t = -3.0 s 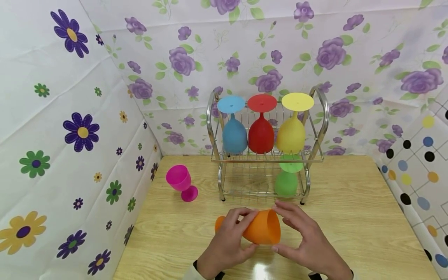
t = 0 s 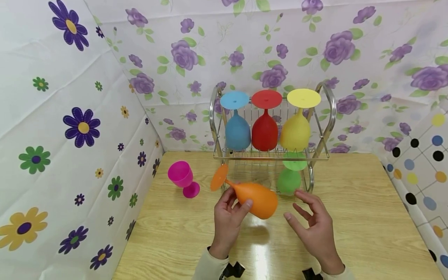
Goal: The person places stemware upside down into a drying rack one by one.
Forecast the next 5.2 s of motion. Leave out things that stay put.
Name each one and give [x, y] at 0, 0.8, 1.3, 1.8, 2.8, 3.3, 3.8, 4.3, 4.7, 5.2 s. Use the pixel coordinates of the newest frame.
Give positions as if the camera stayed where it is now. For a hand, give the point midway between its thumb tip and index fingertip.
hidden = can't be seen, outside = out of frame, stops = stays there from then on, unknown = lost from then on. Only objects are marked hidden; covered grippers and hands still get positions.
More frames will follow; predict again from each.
orange plastic wine glass: [249, 196] [254, 194] [261, 190] [265, 186] [263, 172] stops
left hand: [244, 191] [254, 190] [262, 187] [265, 183] [264, 167] [263, 168] [263, 169] [260, 169] [248, 170] [210, 175]
right hand: [287, 202] [309, 182] [306, 177] stops

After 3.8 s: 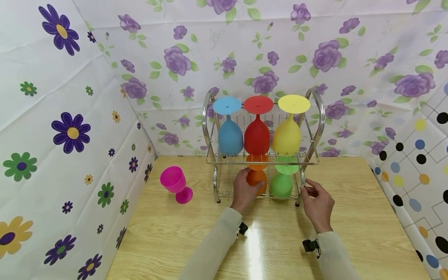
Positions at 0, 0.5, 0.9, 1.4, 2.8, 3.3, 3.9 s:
left hand: [256, 173] [253, 173] [242, 174] [203, 180] [172, 178] stops

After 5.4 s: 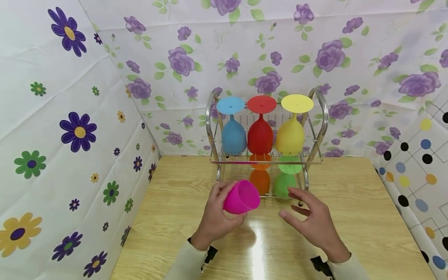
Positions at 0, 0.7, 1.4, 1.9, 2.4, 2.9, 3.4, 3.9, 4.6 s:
pink plastic wine glass: [239, 200] [254, 212] [257, 207] [259, 197] [254, 197] [253, 198] [253, 197] [245, 193] [237, 189]
left hand: [240, 197] [262, 210] [262, 207] [246, 198] [241, 192] [243, 192] [243, 192] [238, 189] [236, 186]
right hand: [279, 199] [264, 209] [268, 208] [276, 202] [273, 204] [272, 205] [271, 204] [279, 197] [294, 187]

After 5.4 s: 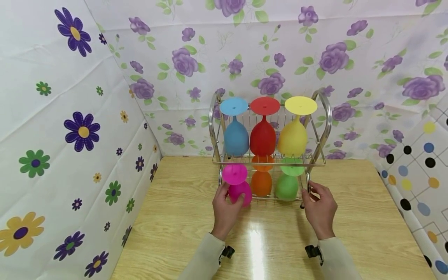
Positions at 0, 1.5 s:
pink plastic wine glass: [238, 188] [239, 178]
left hand: [237, 184] [237, 173]

